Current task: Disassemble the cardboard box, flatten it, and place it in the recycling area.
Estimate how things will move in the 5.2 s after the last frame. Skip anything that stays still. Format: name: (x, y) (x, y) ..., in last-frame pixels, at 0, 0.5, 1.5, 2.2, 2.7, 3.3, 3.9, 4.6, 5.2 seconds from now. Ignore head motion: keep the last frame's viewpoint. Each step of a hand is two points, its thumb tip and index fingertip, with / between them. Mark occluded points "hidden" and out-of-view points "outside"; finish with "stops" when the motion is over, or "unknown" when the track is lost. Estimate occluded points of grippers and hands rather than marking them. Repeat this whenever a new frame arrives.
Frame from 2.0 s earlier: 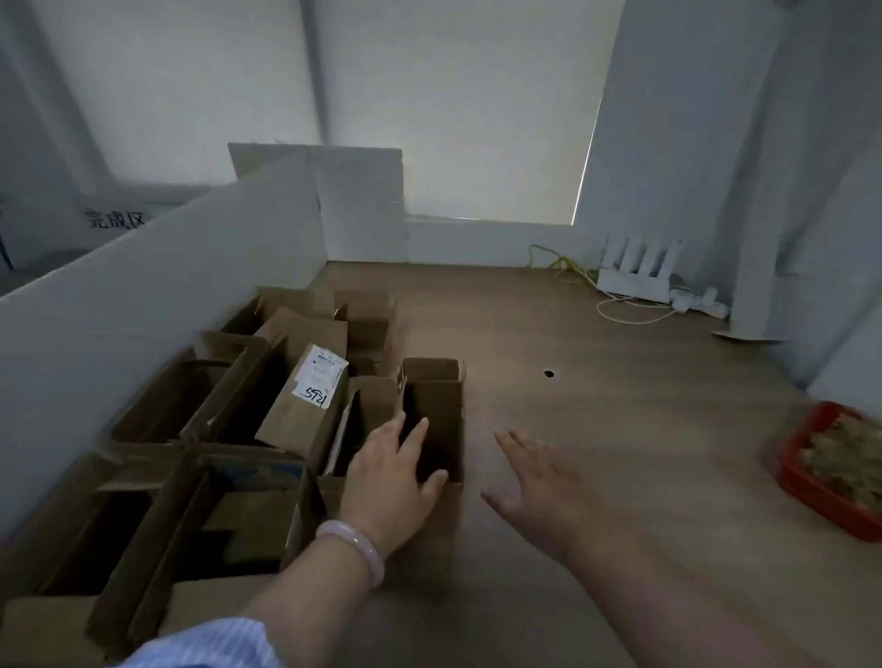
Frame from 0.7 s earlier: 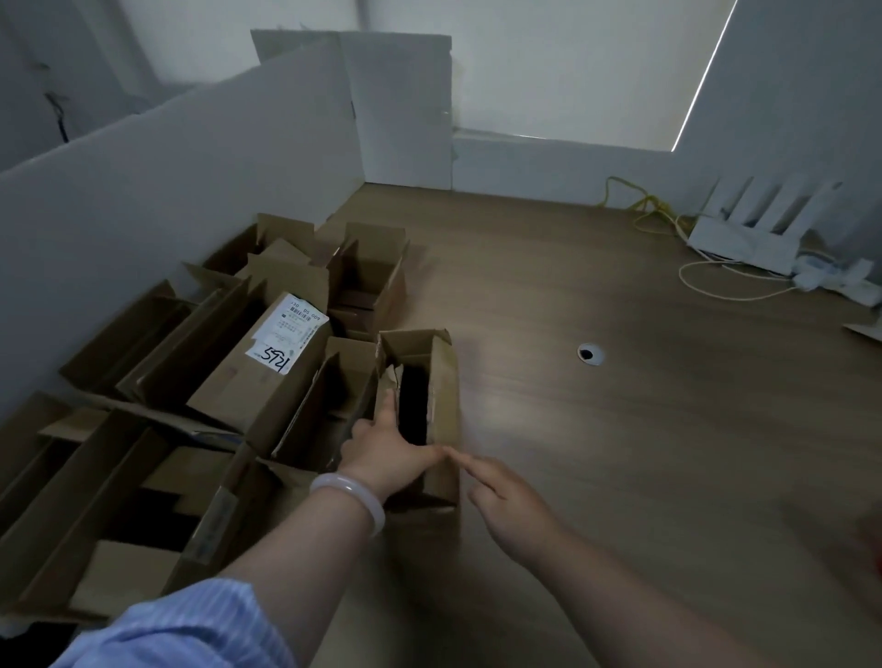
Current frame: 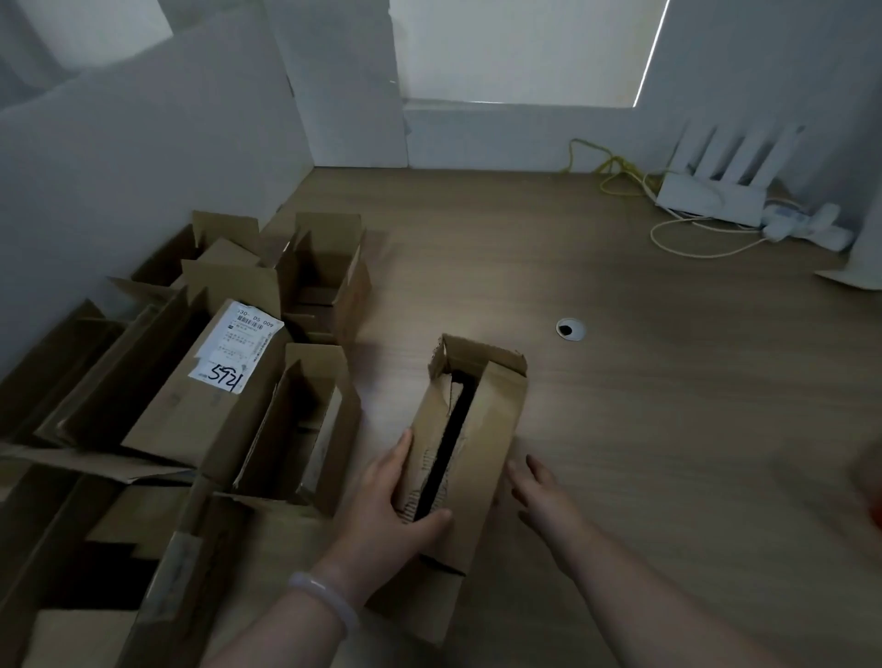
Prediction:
brown cardboard box with shipping label: (455, 468) (472, 451) (506, 425) (511, 496) (570, 501) (563, 509) (564, 516) stops
clear packing tape strip: hidden hidden (467, 354) (490, 519) stops
left hand: (450, 508)/(405, 419) (500, 496)/(413, 397) (448, 498)/(439, 442) (444, 507)/(427, 448) (481, 538)/(469, 493) (465, 544)/(457, 530) (457, 539)/(458, 535) (446, 530)/(452, 541) (456, 538)/(463, 546)
right hand: (503, 461)/(522, 452) (507, 433)/(529, 400) (553, 442)/(593, 361) (510, 556)/(503, 483) (536, 537)/(507, 490) (518, 545)/(501, 503) stops

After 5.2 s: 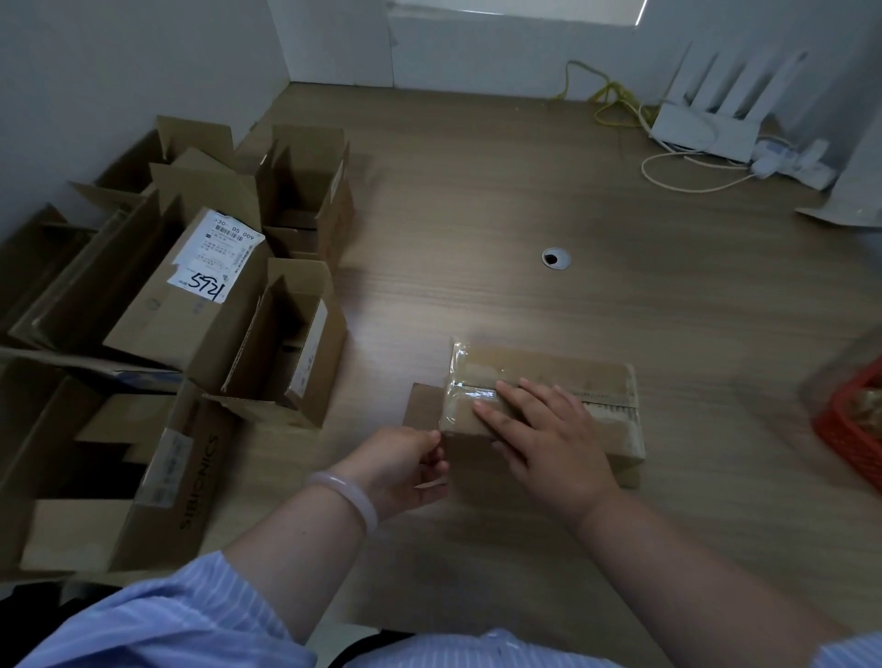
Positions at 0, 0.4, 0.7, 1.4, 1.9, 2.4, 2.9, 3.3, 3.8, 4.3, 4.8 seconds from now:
clear packing tape strip: (474, 393) (474, 393) (474, 393) (474, 393) (466, 392) (460, 393) (452, 374) (463, 378) (464, 366) (449, 359) (459, 348)
left hand: (439, 435)/(446, 440) (437, 430)/(443, 436) (437, 424)/(439, 425) (438, 432)/(440, 434) (442, 423)/(442, 432) (430, 421)/(436, 422) (425, 365)/(432, 371) (449, 381)/(449, 381) (444, 374)/(446, 375) (449, 350)/(442, 357) (453, 358)/(455, 360)
right hand: (497, 438)/(483, 402) (496, 436)/(482, 402) (496, 435)/(482, 401) (497, 433)/(483, 400) (497, 435)/(483, 401) (496, 437)/(482, 403) (495, 444)/(478, 410) (489, 447)/(478, 411) (489, 447)/(477, 411) (489, 426)/(480, 410) (487, 419)/(480, 406)

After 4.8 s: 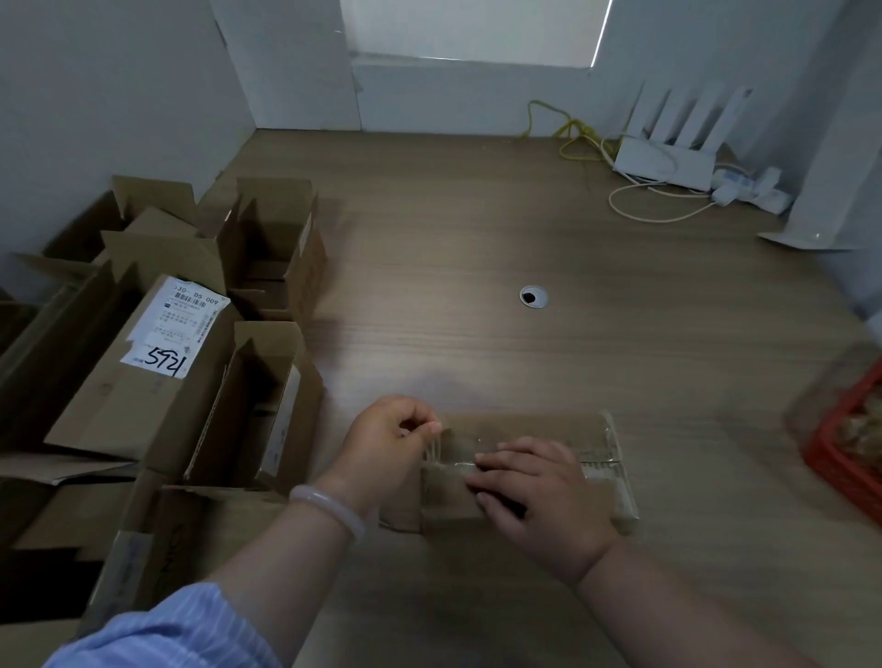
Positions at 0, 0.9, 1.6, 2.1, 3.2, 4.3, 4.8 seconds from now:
clear packing tape strip: (440, 446) (466, 464) (528, 424) (528, 458) (609, 457) (633, 505) (632, 508)
left hand: (436, 424)/(437, 429) (461, 452)/(463, 433) (477, 476)/(475, 434) (485, 483)/(479, 449) (516, 479)/(512, 443) (560, 486)/(548, 427) (555, 488)/(543, 433)
right hand: (476, 492)/(468, 476) (472, 500)/(475, 465) (525, 445)/(524, 415) (525, 475)/(520, 448) (599, 458)/(602, 444) (622, 526)/(639, 521) (628, 527)/(643, 532)

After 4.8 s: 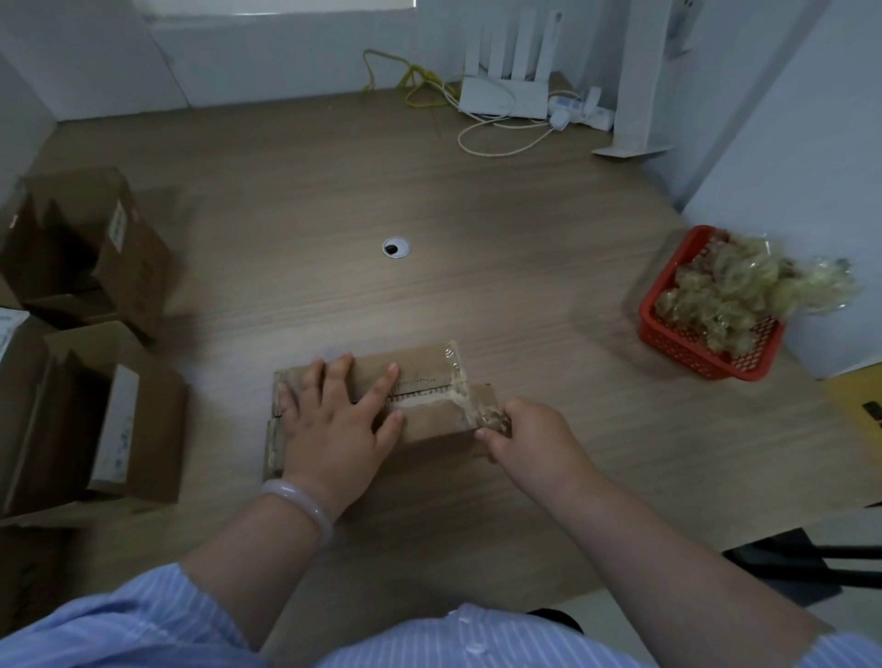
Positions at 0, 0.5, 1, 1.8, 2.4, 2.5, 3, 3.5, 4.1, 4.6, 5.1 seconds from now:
brown cardboard box with shipping label: (379, 415) (379, 414) (378, 412) (382, 414) (383, 411) (384, 412) (384, 408) (442, 384) (424, 389) (403, 396) (398, 383)
clear packing tape strip: (481, 412) (494, 378) (500, 341) (497, 349) (472, 361) (466, 356) (499, 341) (726, 293) hidden hidden hidden
left hand: (398, 411)/(391, 366) (400, 415)/(392, 373) (398, 416)/(390, 375) (403, 420)/(396, 378) (401, 422)/(396, 378) (401, 422)/(396, 378) (403, 421)/(397, 380) (468, 388)/(451, 356) (364, 401)/(327, 371) (297, 397)/(314, 402) (376, 403)/(308, 345)
right hand: (477, 428)/(493, 429) (497, 383)/(499, 389) (509, 343)/(480, 325) (486, 354)/(483, 354) (455, 351)/(446, 356) (464, 362)/(455, 348) (495, 338)/(499, 337) (730, 285)/(725, 281) (515, 372)/(512, 359) (496, 369)/(476, 369) (419, 391)/(465, 326)

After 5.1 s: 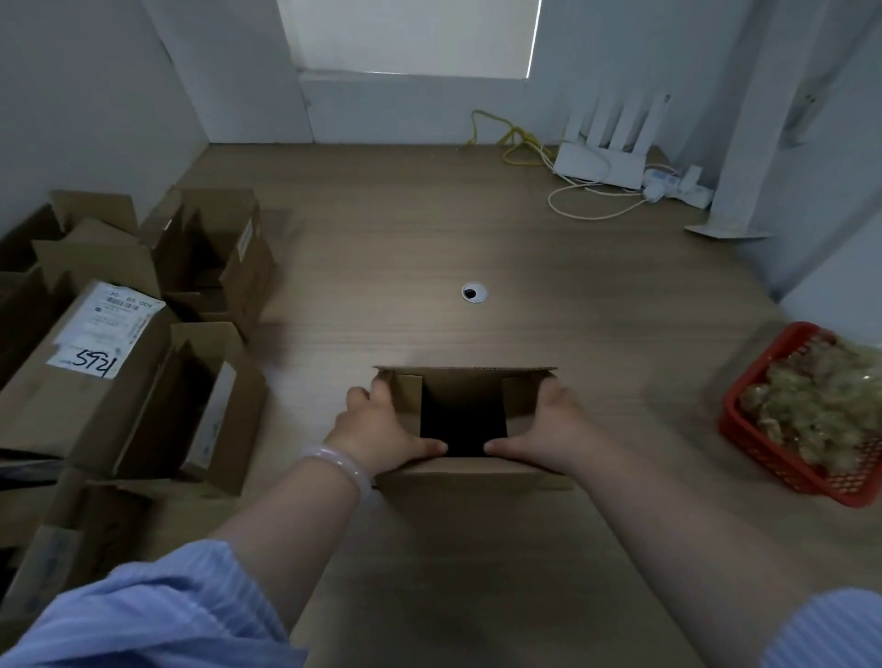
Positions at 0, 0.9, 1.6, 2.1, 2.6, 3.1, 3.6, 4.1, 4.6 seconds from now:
brown cardboard box with shipping label: (466, 430) (470, 446) (447, 470) (448, 467) (476, 520) outside hidden outside outside
left hand: (444, 445)/(388, 375) (369, 534)/(406, 472) (433, 519)/(417, 468) (400, 487)/(384, 451) (396, 519)/(361, 484) outside/(685, 627) outside outside outside
right hand: (485, 442)/(539, 385) (551, 468)/(572, 422) (495, 507)/(513, 458) (527, 488)/(550, 446) (569, 561)/(604, 545) outside unknown

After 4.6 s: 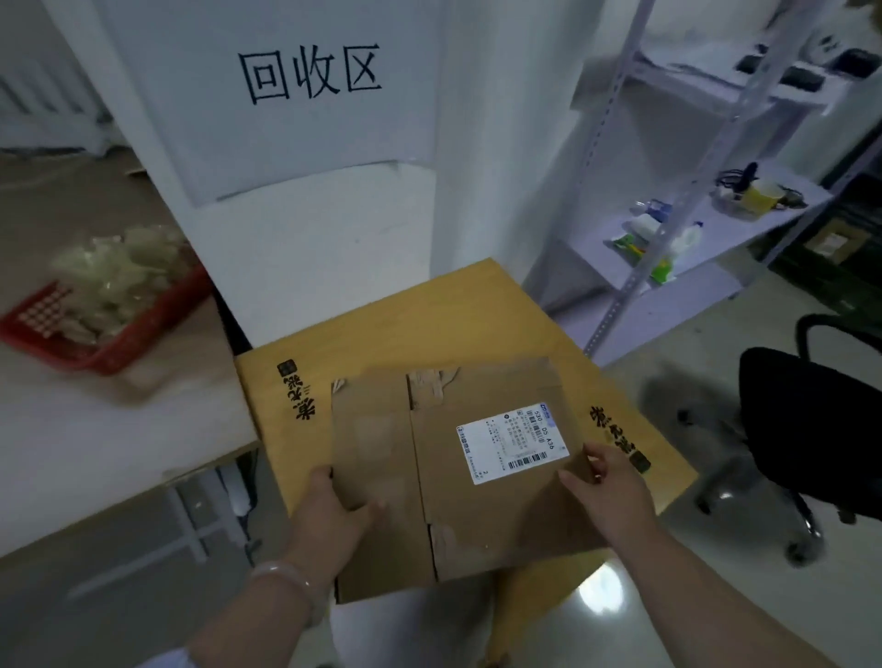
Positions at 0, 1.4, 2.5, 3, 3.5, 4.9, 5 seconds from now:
brown cardboard box with shipping label: (462, 477) (200, 598) hidden hidden hidden hidden hidden
left hand: (385, 494)/(342, 469) outside outside outside outside outside outside
right hand: (559, 472)/(580, 446) outside outside outside outside outside outside

